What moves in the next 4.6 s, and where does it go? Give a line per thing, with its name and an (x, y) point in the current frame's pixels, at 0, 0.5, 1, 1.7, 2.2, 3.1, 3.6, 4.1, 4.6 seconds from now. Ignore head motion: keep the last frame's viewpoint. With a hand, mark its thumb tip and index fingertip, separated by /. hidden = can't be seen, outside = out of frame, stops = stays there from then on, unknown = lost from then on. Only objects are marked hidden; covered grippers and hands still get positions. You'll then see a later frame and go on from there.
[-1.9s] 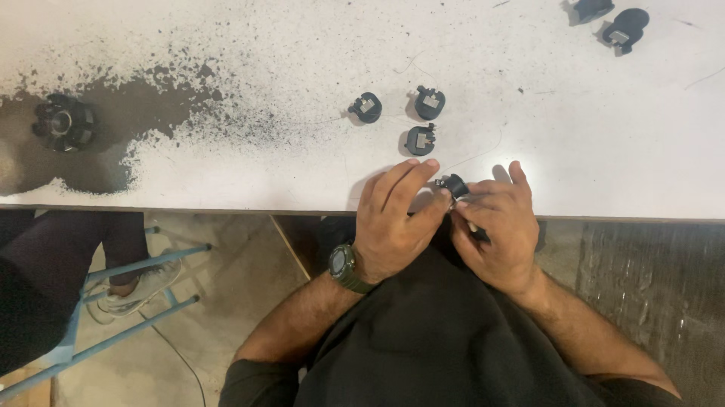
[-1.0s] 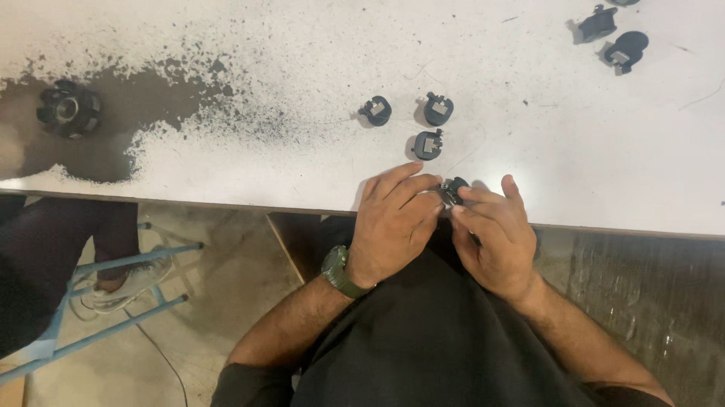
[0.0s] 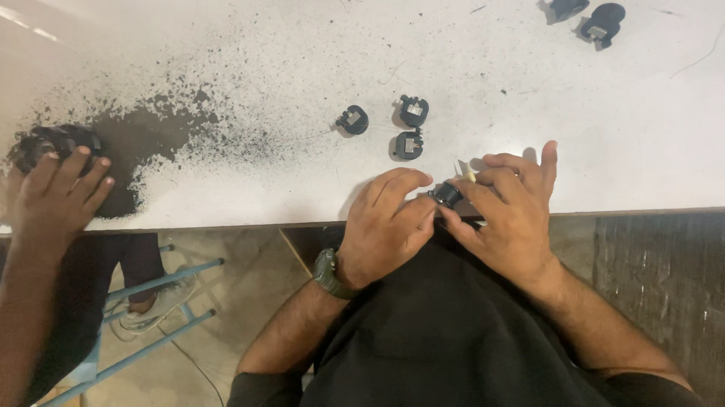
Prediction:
black coil bobbin: (446, 194) (447, 202) (419, 218) (426, 202) (435, 198) (540, 74) stops
black coil bobbin: (409, 145) (409, 145) (409, 145) (409, 145) (409, 145) (439, 182) (440, 187) stops
small thread snips with cream grip: (467, 172) (467, 180) (431, 197) (441, 219) (442, 225) (448, 162) (457, 165) (451, 216) (448, 220)
left hand: (432, 210)/(434, 199) (420, 215)/(422, 208) (406, 231)/(402, 223) (402, 219)/(392, 214) (408, 215)/(399, 208) (411, 205)/(392, 170) (419, 201)/(418, 190) (414, 202)/(411, 193) (420, 202)/(419, 201)
right hand: (455, 207)/(462, 181) (442, 222)/(449, 197) (414, 236)/(418, 210) (433, 227)/(438, 221) (436, 219)/(433, 216) (428, 202)/(437, 171) (437, 205)/(447, 174) (442, 211)/(445, 202) (437, 213)/(442, 209)

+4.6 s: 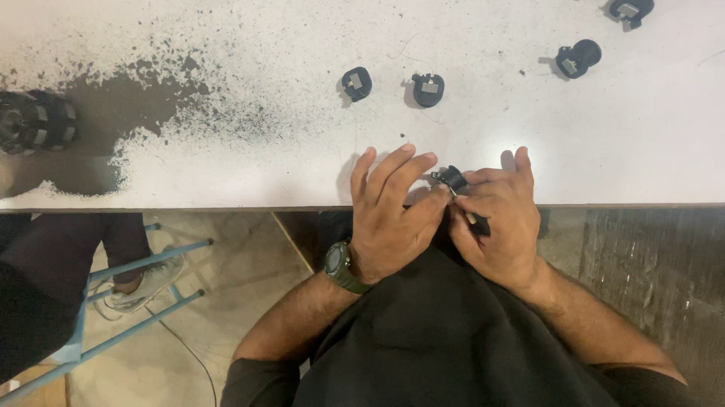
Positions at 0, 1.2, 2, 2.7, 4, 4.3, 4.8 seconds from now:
black coil bobbin: (451, 180) (447, 178) (456, 176) (457, 178) (465, 170) (547, 64) (547, 64)
black coil bobbin: (427, 89) (427, 89) (427, 89) (427, 89) (427, 89) (427, 89) (440, 138)
small thread snips with cream grip: (470, 216) (496, 166) (480, 154) (478, 156) (484, 208) (552, 141) (504, 136)
left hand: (441, 196)/(441, 195) (423, 194)/(430, 140) (436, 197)/(439, 189) (446, 195)/(450, 182) (444, 198)/(437, 189) (429, 175)/(424, 134) (429, 152)/(447, 122)
right hand: (457, 207)/(465, 204) (487, 185)/(474, 175) (458, 196)/(466, 168) (458, 198)/(466, 167) (469, 187)/(471, 182) (544, 144)/(567, 134) (485, 169)/(488, 147)

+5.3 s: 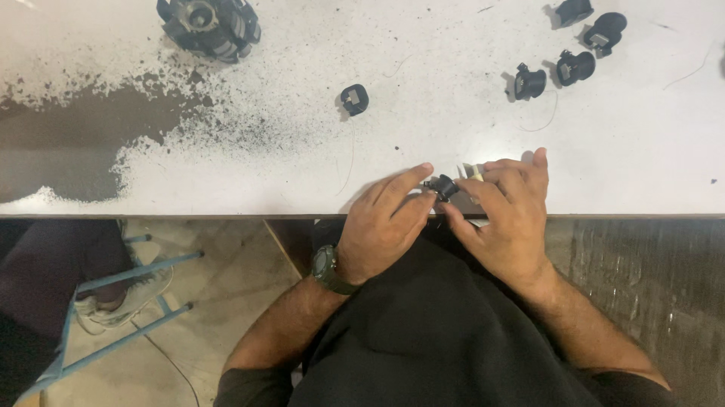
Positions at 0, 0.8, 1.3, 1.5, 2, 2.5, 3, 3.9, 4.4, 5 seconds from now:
black coil bobbin: (443, 187) (440, 190) (441, 190) (442, 190) (436, 190) (444, 195) (444, 198) (443, 201) (449, 201) (459, 184)
small thread snips with cream grip: (472, 172) (460, 224) (460, 221) (455, 222) (464, 203) (459, 172) (460, 176) (461, 179) (468, 225) (480, 219)
left hand: (427, 210)/(430, 195) (424, 210)/(427, 201) (426, 206)/(426, 198) (427, 207)/(426, 199) (417, 205)/(411, 180) (418, 208)/(415, 202) (401, 228)/(401, 208) (429, 201)/(427, 191) (431, 213)/(424, 207) (430, 206)/(425, 199)
right hand: (449, 208)/(460, 182) (448, 215)/(453, 211) (453, 213)/(458, 210) (452, 218)/(455, 218) (461, 208)/(451, 210) (450, 211)/(452, 185) (446, 215)/(451, 191) (446, 218)/(452, 193) (459, 226)/(472, 216) (466, 204)/(469, 196)

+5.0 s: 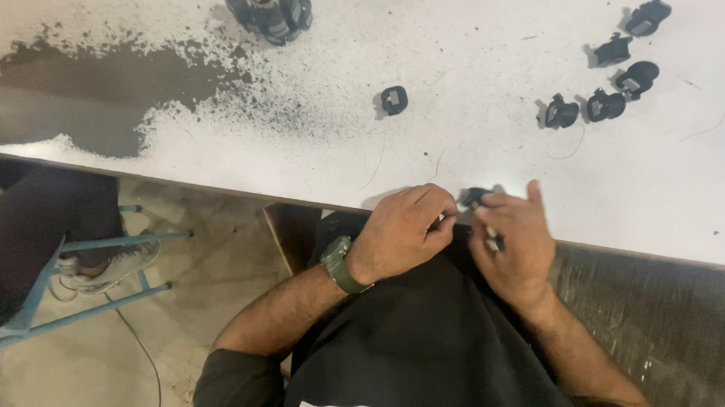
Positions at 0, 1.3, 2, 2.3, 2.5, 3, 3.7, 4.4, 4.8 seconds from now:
black coil bobbin: (475, 199) (614, 150) stops
black coil bobbin: (393, 99) (468, 198) (463, 199) (461, 198) (463, 199) (462, 199) (459, 199) (456, 198) (451, 199)
small thread snips with cream grip: (492, 235) (495, 186) (482, 236) (477, 237) (477, 238) (476, 239) (474, 238) (471, 239) (474, 182)
left hand: (448, 214)/(444, 206) (437, 213)/(439, 205) (447, 218)/(449, 208) (444, 217)/(449, 208) (450, 218)/(455, 213) (444, 215)/(447, 209) (442, 212)/(442, 206) (436, 214)/(438, 208) (431, 207)/(438, 191)
right hand: (479, 219)/(485, 211) (465, 215)/(489, 199) (470, 226)/(478, 219) (466, 226)/(472, 217) (464, 227)/(471, 218) (465, 225)/(474, 220) (465, 227)/(472, 223) (462, 225)/(463, 222) (454, 220)/(467, 191)

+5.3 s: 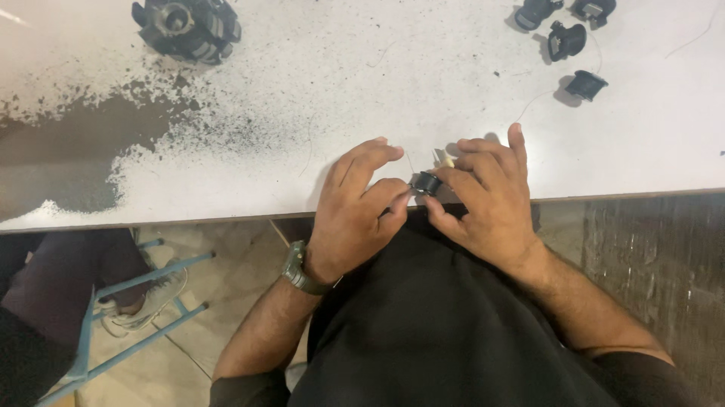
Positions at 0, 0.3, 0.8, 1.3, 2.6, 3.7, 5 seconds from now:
small thread snips with cream grip: (445, 161) (443, 161) (453, 163) (450, 215) (377, 263) (517, 139) (458, 184)
round black stator: (177, 19) (177, 19) (177, 19) (177, 19) (177, 19) (320, 112) (423, 172)
stack of round black stators: (204, 37) (204, 37) (204, 37) (204, 37) (204, 37) (332, 129) (291, 124)
left hand: (401, 196)/(399, 191) (422, 202)/(418, 194) (407, 195)/(397, 192) (416, 196)/(406, 194) outside (354, 164)/(300, 30) (425, 176)/(420, 163)
right hand: (430, 201)/(436, 174) (429, 204)/(436, 176) (442, 196)/(447, 181) (438, 207)/(442, 204) (381, 269)/(386, 259) (512, 152)/(536, 136) (450, 186)/(460, 172)

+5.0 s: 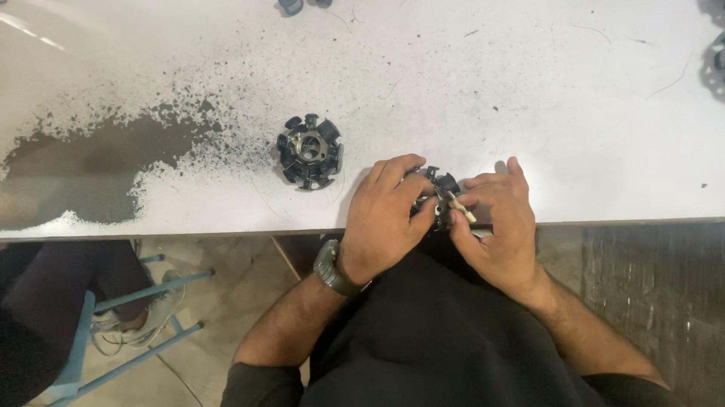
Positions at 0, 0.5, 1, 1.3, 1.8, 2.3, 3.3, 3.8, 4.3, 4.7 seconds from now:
small thread snips with cream grip: (463, 210) (461, 216) (461, 212) (466, 216) (464, 215) (472, 201) stops
left hand: (433, 202)/(428, 190) (426, 203)/(425, 192) (432, 200)/(426, 194) (427, 197)/(423, 194) (423, 197)/(413, 190) (418, 188)/(418, 176) (428, 201)/(430, 191) (432, 200)/(430, 173) (429, 169)/(428, 167) (419, 202)/(424, 191)
right hand: (455, 212)/(466, 199) (452, 210)/(455, 201) (454, 208)/(457, 198) (454, 210)/(460, 204) (455, 211)/(458, 201) (460, 194)/(467, 185) stops

